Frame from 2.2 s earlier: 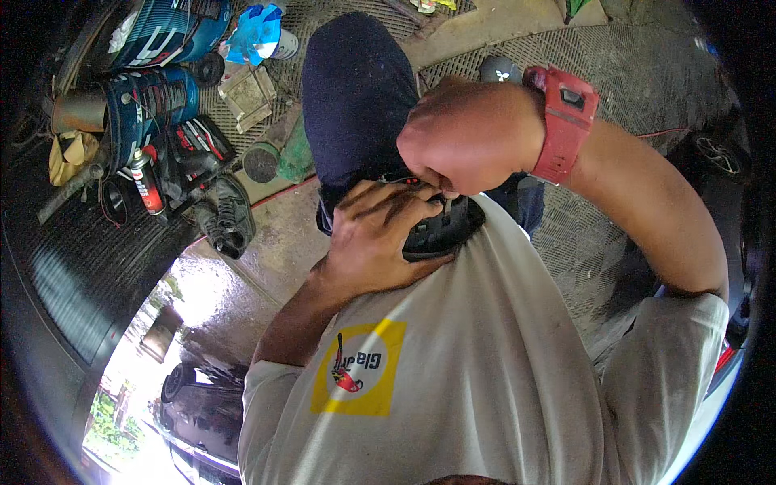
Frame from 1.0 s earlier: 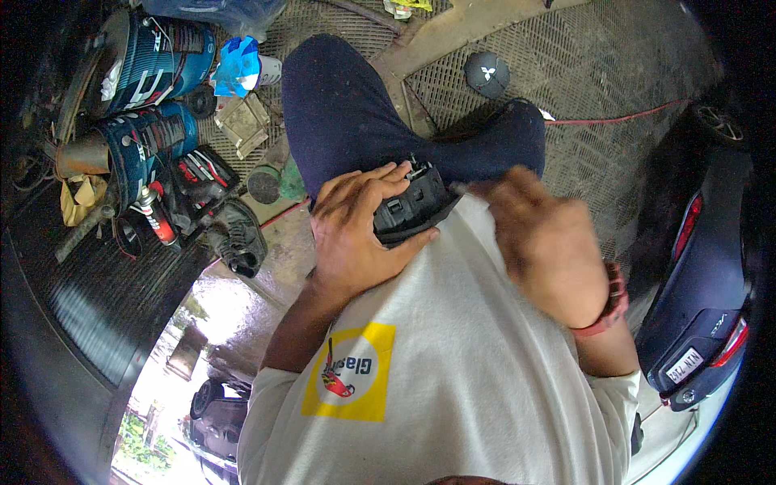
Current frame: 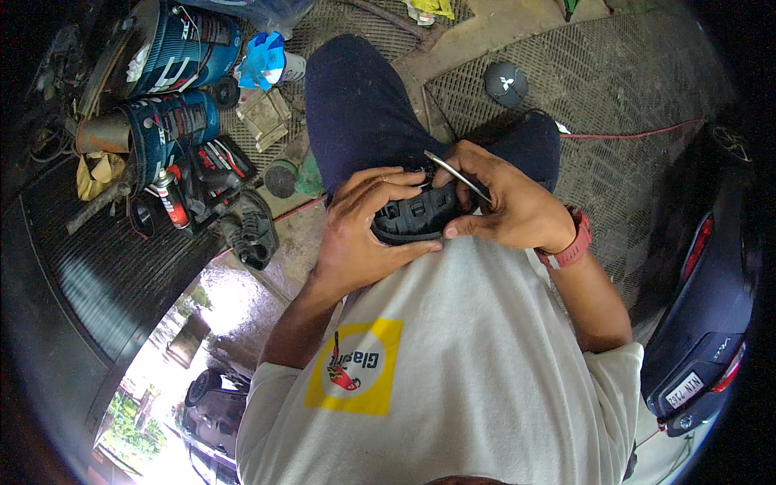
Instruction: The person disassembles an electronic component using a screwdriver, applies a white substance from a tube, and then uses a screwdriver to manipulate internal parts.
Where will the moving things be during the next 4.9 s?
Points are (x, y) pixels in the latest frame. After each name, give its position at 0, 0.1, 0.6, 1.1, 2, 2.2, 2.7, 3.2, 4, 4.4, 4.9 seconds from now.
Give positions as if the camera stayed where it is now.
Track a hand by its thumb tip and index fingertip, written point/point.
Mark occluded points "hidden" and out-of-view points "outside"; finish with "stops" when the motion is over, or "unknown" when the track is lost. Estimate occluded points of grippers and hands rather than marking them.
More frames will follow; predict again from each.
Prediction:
black plastic airbag module: (416, 209) (415, 208) (423, 200) (423, 200) (433, 214) (432, 215) (434, 213) (435, 214) (435, 219) (430, 220) (433, 226)
flathead screwdriver: (463, 181) (466, 181) (468, 210) (462, 206) (436, 187) (435, 186) (439, 181) (442, 184) (434, 195) (428, 199) (434, 203)
left hand: (428, 244)/(416, 193) (429, 239)/(416, 190) (435, 233)/(421, 183) (436, 237)/(420, 185) (441, 250)/(428, 200) (440, 249)/(424, 204) (443, 247)/(427, 203) (442, 248)/(428, 200) (444, 249)/(424, 205) (441, 249)/(423, 201) (443, 253)/(426, 212)
right hand: (445, 238)/(436, 186) (448, 224)/(437, 171) (481, 219)/(473, 201) (475, 216)/(467, 201) (446, 174)/(438, 157) (447, 178)/(443, 160) (444, 182)/(440, 165) (450, 177)/(445, 164) (430, 178)/(431, 168) (427, 185)/(435, 181) (422, 180)/(426, 175)

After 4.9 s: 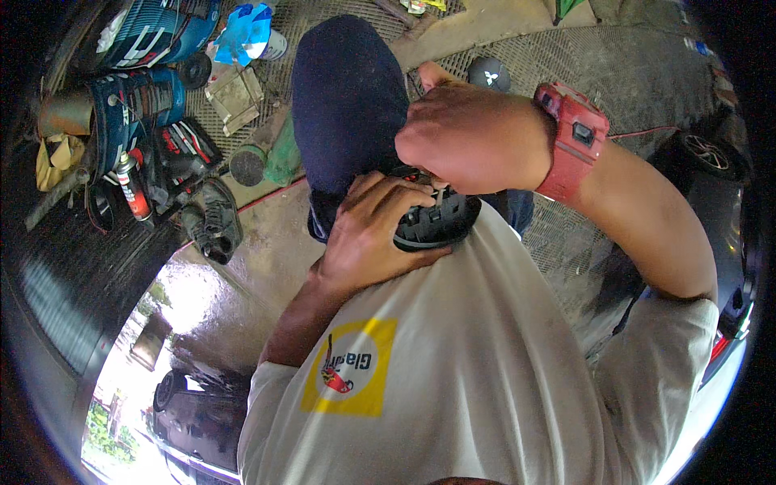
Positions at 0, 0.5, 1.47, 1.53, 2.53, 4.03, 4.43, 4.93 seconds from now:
black plastic airbag module: (432, 216) (427, 224) (417, 224) (414, 222) (426, 218) (418, 194) (413, 207) (401, 207)
flathead screwdriver: (440, 192) hidden hidden hidden (435, 196) (482, 160) (451, 170) (444, 154)
left hand: (439, 243)/(427, 201) (440, 242)/(426, 200) (439, 244)/(418, 187) (437, 241)/(415, 184) (435, 248)/(434, 189) (411, 230)/(399, 179) (391, 247)/(386, 191) (369, 251)/(354, 188)
right hand: (428, 167)/(433, 162) (426, 185)/(439, 183) (430, 183)/(435, 180) (427, 192)/(430, 187) (435, 177)/(436, 172) (454, 210)/(471, 171) (434, 237)/(440, 182) (430, 238)/(429, 149)

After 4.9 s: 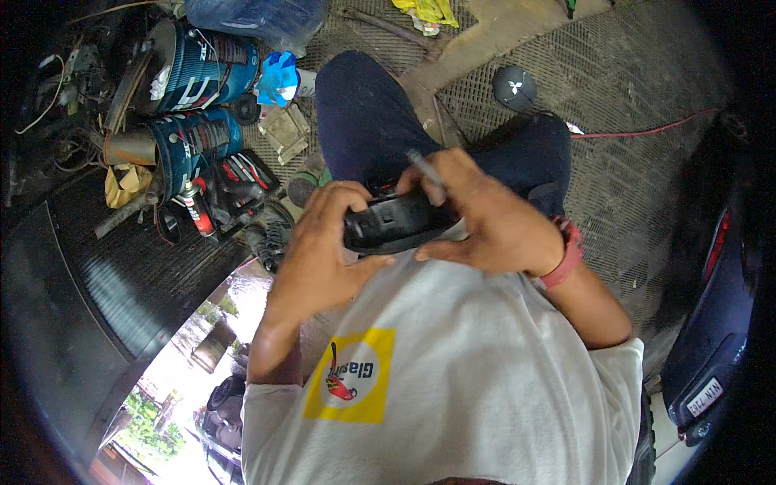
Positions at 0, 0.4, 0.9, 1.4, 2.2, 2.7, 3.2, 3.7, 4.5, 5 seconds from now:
black plastic airbag module: (400, 222) (389, 195) (399, 197) (400, 200) (365, 207) (359, 210) (374, 215) (394, 218) (420, 223) (421, 224)
flathead screwdriver: (430, 172) (447, 130) (455, 154) (453, 159) (416, 159) (422, 166) (429, 182) (434, 179) (448, 191) (438, 198)
left hand: (383, 262)/(360, 208) (356, 268)/(326, 203) (372, 250)/(341, 193) (381, 252)/(350, 190) (367, 245)/(342, 188) (346, 253)/(321, 198) (380, 260)/(351, 196) (401, 260)/(381, 198) (423, 264)/(409, 212) (423, 261)/(411, 215)
right hand: (428, 250)/(411, 170) (425, 235)/(427, 155) (437, 210)/(424, 152) (434, 211)/(447, 167) (398, 241)/(386, 166) (400, 235)/(393, 170) (409, 242)/(401, 184) (427, 240)/(424, 190) (460, 183)/(463, 171) (440, 188)/(438, 171)

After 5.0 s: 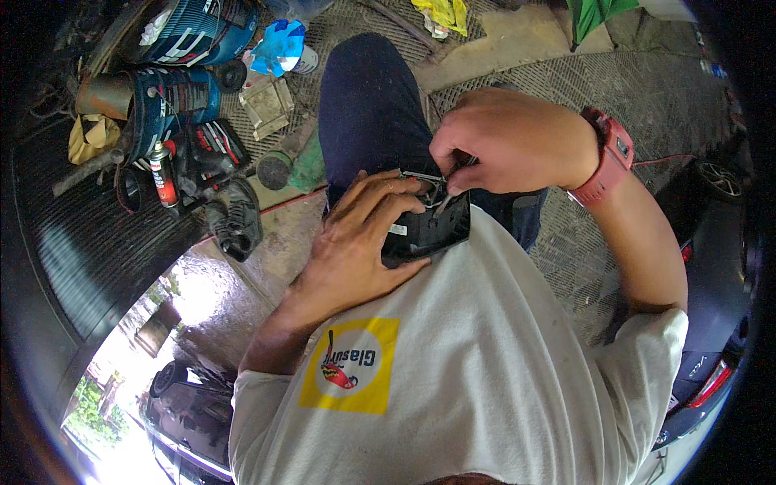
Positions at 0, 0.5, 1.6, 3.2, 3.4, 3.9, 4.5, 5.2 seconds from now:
black plastic airbag module: (424, 218) (425, 224) (421, 203) (417, 220) (432, 223) (379, 214) (437, 200) (431, 199)
flathead screwdriver: (451, 194) (438, 199) (448, 217) hidden hidden hidden hidden (456, 207)
left hand: (419, 256)/(419, 207) (421, 258)/(422, 215) (414, 238)/(412, 190) (409, 248)/(417, 195) (412, 251)/(422, 201) (401, 239)/(396, 187) (430, 242)/(437, 182) (432, 238)/(431, 185)
right hand: (455, 185)/(455, 168) (444, 188)/(440, 169) (466, 254)/(466, 234) (430, 184)/(434, 175) (429, 190)/(433, 172) (404, 184)/(414, 176) (472, 232)/(474, 217) (470, 236)/(465, 221)

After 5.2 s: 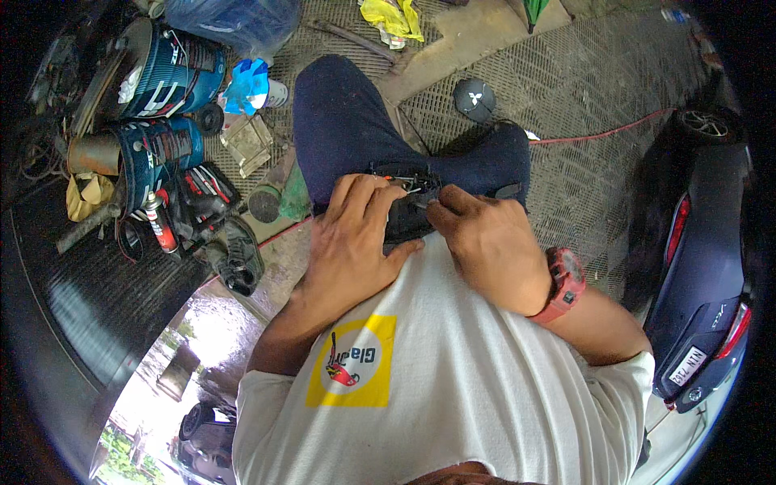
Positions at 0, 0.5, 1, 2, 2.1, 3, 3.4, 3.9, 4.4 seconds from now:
black plastic airbag module: (404, 206) (402, 193) (397, 194) (380, 198) (388, 199) (410, 205) (410, 207) (403, 204) (373, 207)
flathead screwdriver: (428, 209) (422, 197) (442, 181) (423, 177) (434, 176) (440, 195) (439, 200) (433, 200) (427, 199)
left hand: (412, 243)/(400, 192) (407, 222)/(395, 170) (400, 228)/(383, 175) (383, 231)/(364, 177) (389, 234)/(372, 178) (409, 242)/(403, 188) (408, 244)/(405, 192) (407, 238)/(398, 188) (364, 243)/(350, 188)
right hand: (446, 234)/(439, 220) (442, 233)/(427, 202) (422, 220)/(413, 162) (434, 199)/(412, 161) (444, 188)/(427, 164) (451, 198)/(448, 191) (449, 198)/(441, 193) (440, 199)/(420, 184) (413, 246)/(403, 181)

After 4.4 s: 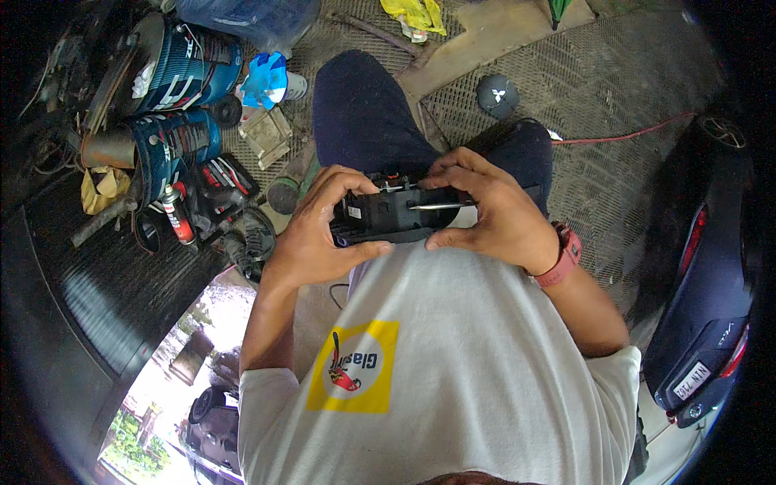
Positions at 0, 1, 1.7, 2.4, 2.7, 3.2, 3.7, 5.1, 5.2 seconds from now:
black plastic airbag module: (394, 211) (413, 220) (415, 229) (383, 242) (390, 199) (407, 202) (388, 203) (361, 246) (361, 248)
flathead screwdriver: (449, 205) (431, 197) (420, 210) (427, 218) (430, 221) (434, 227) hidden hidden hidden
left hand: (384, 246)/(371, 191) (407, 260)/(397, 201) (414, 266)/(403, 213) (394, 264)/(380, 211) (381, 239)/(372, 184) (399, 244)/(390, 190) (374, 231)/(365, 190) (363, 294)/(342, 243) (364, 296)/(342, 244)
right hand: (433, 251)/(425, 186) (441, 194)/(438, 189) (434, 191)/(427, 187) (396, 209)/(402, 204) (395, 236)/(410, 225) (399, 256)/(405, 224) (396, 244)/(402, 223) (533, 124)/(542, 123) (534, 123)/(545, 121)

